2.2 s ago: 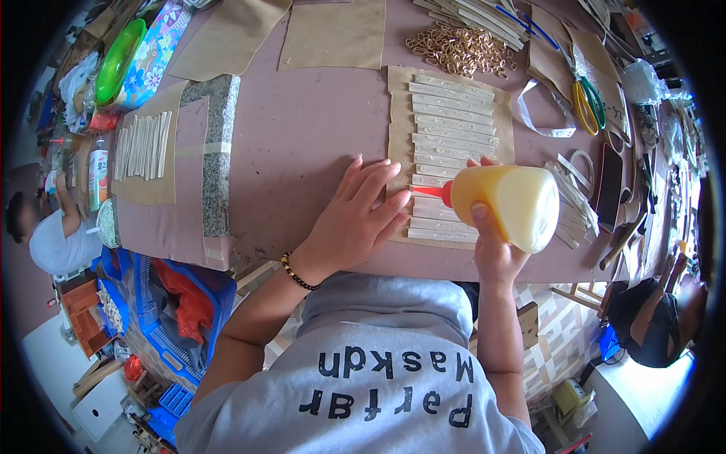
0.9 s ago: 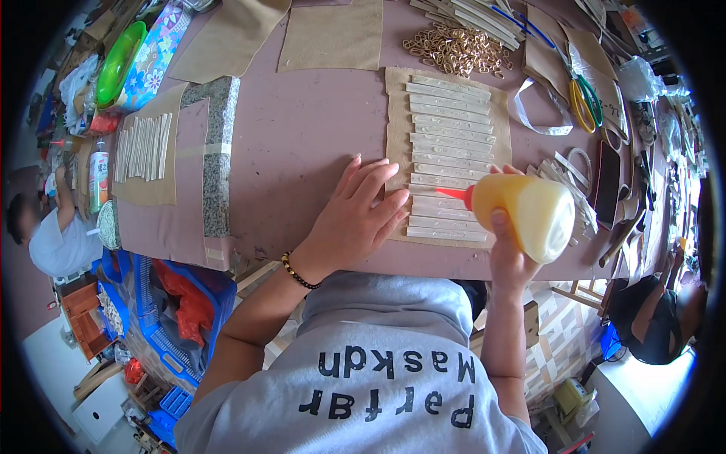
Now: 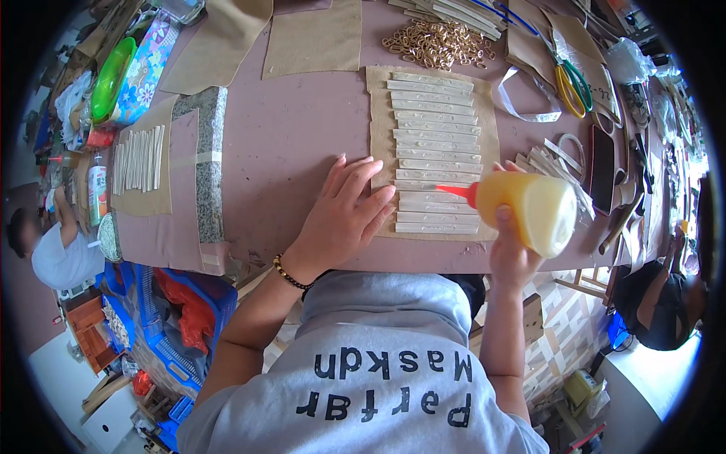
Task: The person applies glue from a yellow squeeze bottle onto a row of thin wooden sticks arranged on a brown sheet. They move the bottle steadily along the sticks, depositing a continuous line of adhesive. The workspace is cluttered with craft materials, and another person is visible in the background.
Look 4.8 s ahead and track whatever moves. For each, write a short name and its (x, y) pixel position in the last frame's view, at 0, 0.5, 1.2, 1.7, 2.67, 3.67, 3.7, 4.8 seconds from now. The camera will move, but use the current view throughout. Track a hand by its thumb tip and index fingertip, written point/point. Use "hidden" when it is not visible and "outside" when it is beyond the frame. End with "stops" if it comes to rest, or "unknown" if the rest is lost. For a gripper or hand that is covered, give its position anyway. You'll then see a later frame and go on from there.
yellow glue bottle with red nozzle: (520, 208) (561, 219) (557, 226) (531, 216) (498, 212) (533, 221) (533, 220) (579, 247)
left hand: (386, 209)/(391, 190) (384, 210)/(392, 189) (386, 230)/(397, 203) stops
right hand: (499, 204)/(526, 172) (542, 212)/(571, 189) (548, 223)/(568, 199) (516, 215)/(538, 183) (470, 216)/(498, 174) (506, 217)/(533, 184) (510, 217)/(536, 184) (570, 243)/(593, 218)

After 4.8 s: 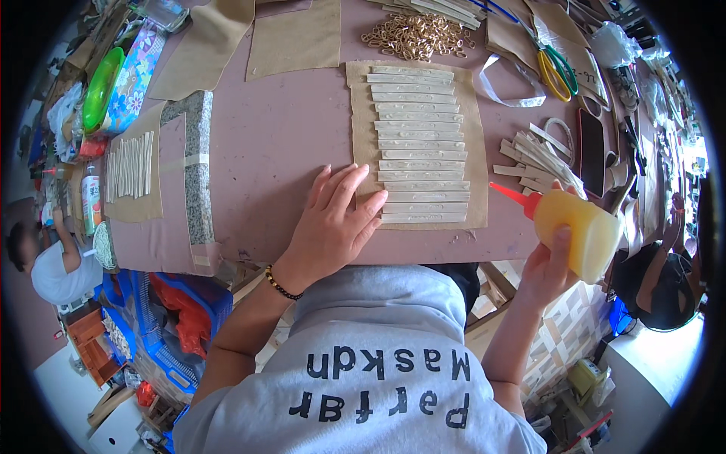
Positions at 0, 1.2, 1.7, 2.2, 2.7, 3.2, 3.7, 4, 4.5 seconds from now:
yellow glue bottle with red nozzle: (572, 229) (493, 212) (472, 211) (485, 215) (516, 218) (529, 218) (535, 223) (553, 232) (542, 234)
right hand: (562, 225)/(584, 199) (469, 214)/(497, 175) (443, 218)/(476, 170) (452, 219)/(489, 173) (488, 216)/(517, 179) (507, 214)/(534, 183) (517, 220)/(543, 190) (538, 227)/(565, 198) (537, 232)/(550, 203)

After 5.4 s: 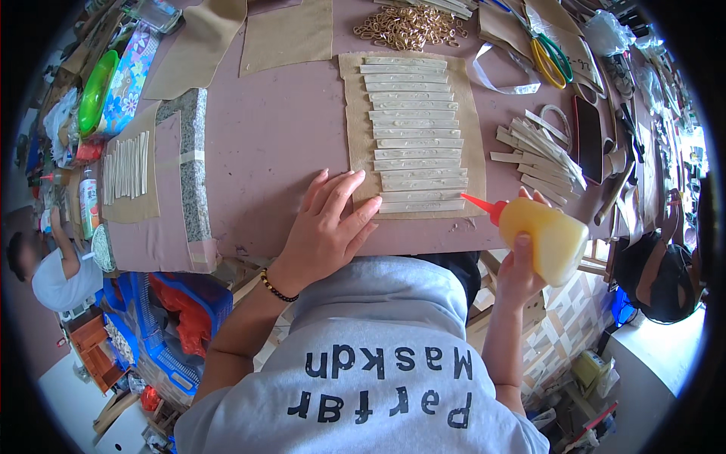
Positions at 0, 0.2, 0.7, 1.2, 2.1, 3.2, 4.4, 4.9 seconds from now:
yellow glue bottle with red nozzle: (540, 235) (527, 234) (505, 229) (475, 226) (505, 229) (530, 232) (463, 228) (478, 229)
right hand: (520, 234)/(552, 202) (509, 234)/(537, 199) (478, 232)/(517, 192) (439, 235)/(490, 187) (477, 228)/(514, 186) (502, 227)/(543, 196) (416, 239)/(466, 188) (444, 237)/(492, 189)

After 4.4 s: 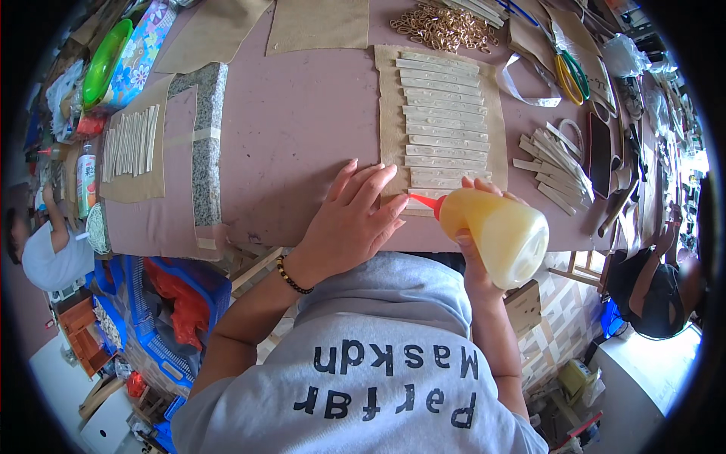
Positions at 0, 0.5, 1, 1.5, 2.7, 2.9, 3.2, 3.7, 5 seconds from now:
yellow glue bottle with red nozzle: (490, 229) (504, 232) (560, 244) (555, 245) (497, 235) (494, 234) (497, 236) (498, 237) (535, 246)
right hand: (443, 237)/(495, 191) (473, 237)/(519, 195) (545, 238)/(575, 214) (543, 240)/(568, 216) (465, 243)/(509, 196) (459, 242)/(505, 195) (460, 242)/(507, 196) (463, 243)/(510, 199) (509, 242)/(546, 211)

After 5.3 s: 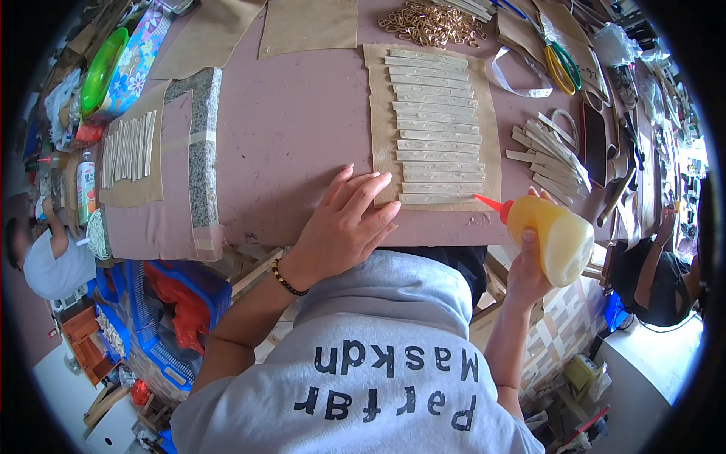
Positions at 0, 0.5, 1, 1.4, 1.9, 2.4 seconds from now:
yellow glue bottle with red nozzle: (548, 234) (494, 229) (497, 230) (523, 230) (553, 229) (553, 229)
right hand: (523, 227)/(559, 202) (457, 235)/(505, 193) (462, 237)/(509, 193) (499, 232)/(535, 196) (540, 228)/(560, 202) (548, 230)/(564, 203)

